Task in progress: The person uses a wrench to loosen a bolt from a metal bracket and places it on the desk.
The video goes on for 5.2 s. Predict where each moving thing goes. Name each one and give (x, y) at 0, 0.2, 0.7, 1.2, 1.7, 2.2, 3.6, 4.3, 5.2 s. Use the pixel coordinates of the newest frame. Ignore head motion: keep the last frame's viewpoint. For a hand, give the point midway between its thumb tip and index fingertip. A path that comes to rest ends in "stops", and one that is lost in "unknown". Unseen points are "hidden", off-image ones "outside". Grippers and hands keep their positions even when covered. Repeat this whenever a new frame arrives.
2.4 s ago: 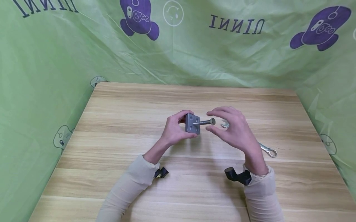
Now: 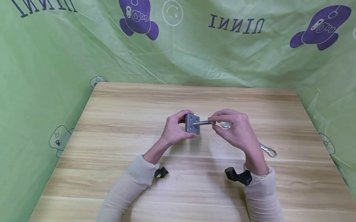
square gray metal bracket: (192, 124) (192, 124) (192, 124) (192, 124) (192, 124) (192, 124) (192, 123) (187, 119) (185, 117)
silver hex bolt: (205, 123) (204, 123) (204, 123) (205, 123) (205, 122) (205, 122) (205, 123) (208, 116) (203, 122)
left hand: (196, 125) (195, 125) (195, 125) (196, 125) (195, 125) (195, 125) (195, 125) (190, 120) (187, 119)
right hand: (213, 123) (212, 123) (211, 122) (212, 122) (211, 122) (211, 121) (212, 124) (215, 116) (206, 121)

